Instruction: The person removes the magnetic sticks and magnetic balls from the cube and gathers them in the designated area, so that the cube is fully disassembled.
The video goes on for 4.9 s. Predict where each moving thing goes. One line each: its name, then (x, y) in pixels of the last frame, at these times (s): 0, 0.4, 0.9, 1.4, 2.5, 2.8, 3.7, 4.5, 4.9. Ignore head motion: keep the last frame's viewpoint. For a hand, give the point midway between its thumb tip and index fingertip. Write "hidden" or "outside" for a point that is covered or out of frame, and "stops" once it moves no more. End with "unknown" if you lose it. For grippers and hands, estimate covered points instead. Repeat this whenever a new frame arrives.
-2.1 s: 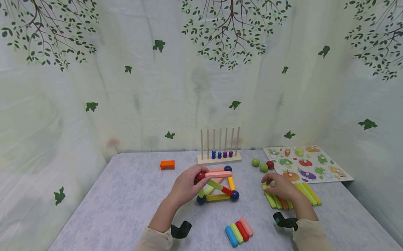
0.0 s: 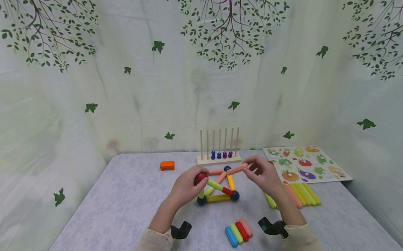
long pink magnetic stick: (237, 169) (252, 176) (261, 193) stops
short red magnetic stick: (227, 192) (227, 192) (227, 192) (227, 192) (227, 192) (228, 190) (234, 183) (252, 220) (249, 227)
right hand: (237, 166) (244, 165) (248, 180) (250, 185) (219, 195) (220, 194) (226, 186) (241, 213) (238, 219)

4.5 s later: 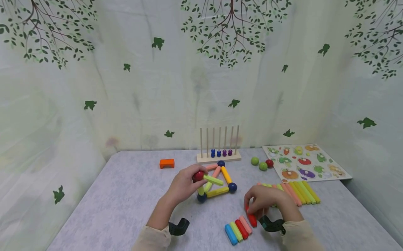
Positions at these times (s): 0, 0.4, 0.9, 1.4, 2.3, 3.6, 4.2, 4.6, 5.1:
short red magnetic stick: (251, 218) (249, 225) (245, 226) stops
long light green magnetic stick: (213, 180) (213, 180) (213, 180) (215, 182) (238, 172) (258, 195) stops
red magnetic ball: (198, 176) (198, 176) (199, 176) (199, 176) (199, 176) (198, 175) (199, 174) (205, 177) (209, 181)
right hand: (240, 211) (237, 217) (229, 202) (215, 184) (234, 166) (246, 180) (227, 191) (225, 181) (203, 183)

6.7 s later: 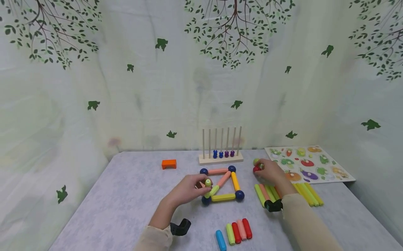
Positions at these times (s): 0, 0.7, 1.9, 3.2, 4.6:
long light green magnetic stick: (208, 188) (208, 188) (214, 189) (215, 192) (233, 184)
dark blue magnetic ball: (207, 199) (207, 199) (212, 201) (214, 203) (223, 198)
long pink magnetic stick: hidden hidden (207, 188) (204, 191) (206, 197)
magnetic stick-and-ball frame: (221, 184) (221, 184) (217, 180) (215, 180) (208, 182)
left hand: (206, 188) (206, 189) (209, 192) (196, 185) (191, 195)
right hand: (249, 169) (243, 171) (225, 181) (207, 191) (227, 179)

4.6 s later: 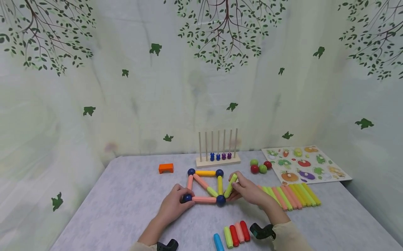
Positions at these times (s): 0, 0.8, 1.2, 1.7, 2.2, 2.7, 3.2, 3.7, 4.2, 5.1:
long light green magnetic stick: (230, 186) (249, 195) (253, 197) hidden hidden hidden hidden hidden (250, 195) (250, 195)
dark blue magnetic ball: (221, 201) (221, 200) (221, 200) (228, 201) (229, 200) (229, 200) (230, 199) (232, 198) (244, 180) (271, 175)
long pink magnetic stick: (204, 200) (205, 200) (205, 200) (211, 202) stops
right hand: (224, 182) (237, 188) (238, 188) (218, 198) (219, 202) (219, 202) (220, 203) (222, 202) (235, 181) (263, 176)

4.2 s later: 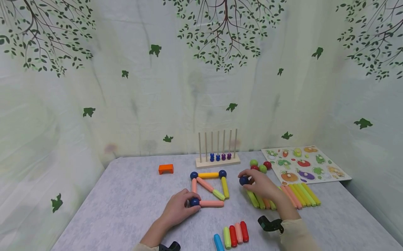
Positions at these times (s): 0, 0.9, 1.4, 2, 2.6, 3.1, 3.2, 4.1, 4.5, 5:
dark blue magnetic ball: (244, 181) (271, 175) stops
long pink magnetic stick: (212, 204) (212, 204) (212, 204) (212, 204) (212, 204) (212, 208) (211, 208) (232, 194) (243, 193) (246, 195)
right hand: (235, 182) (263, 176) (265, 174) (249, 169) (214, 200) (211, 212) (211, 212) (223, 188) (232, 182) (234, 188)

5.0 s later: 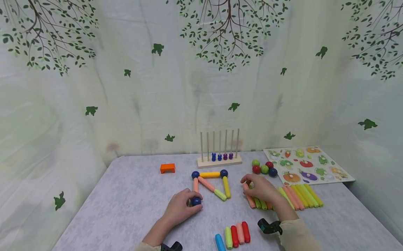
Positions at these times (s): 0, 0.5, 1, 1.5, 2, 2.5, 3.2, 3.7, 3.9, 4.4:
short light green magnetic stick: (220, 195) (220, 195) (220, 195) (219, 195) (222, 196) (250, 215) (249, 230) (246, 233) stops
right hand: (236, 188) (230, 186) (213, 196) (212, 198) (214, 197) (238, 210) (236, 223) (231, 218) (225, 204) (207, 187)

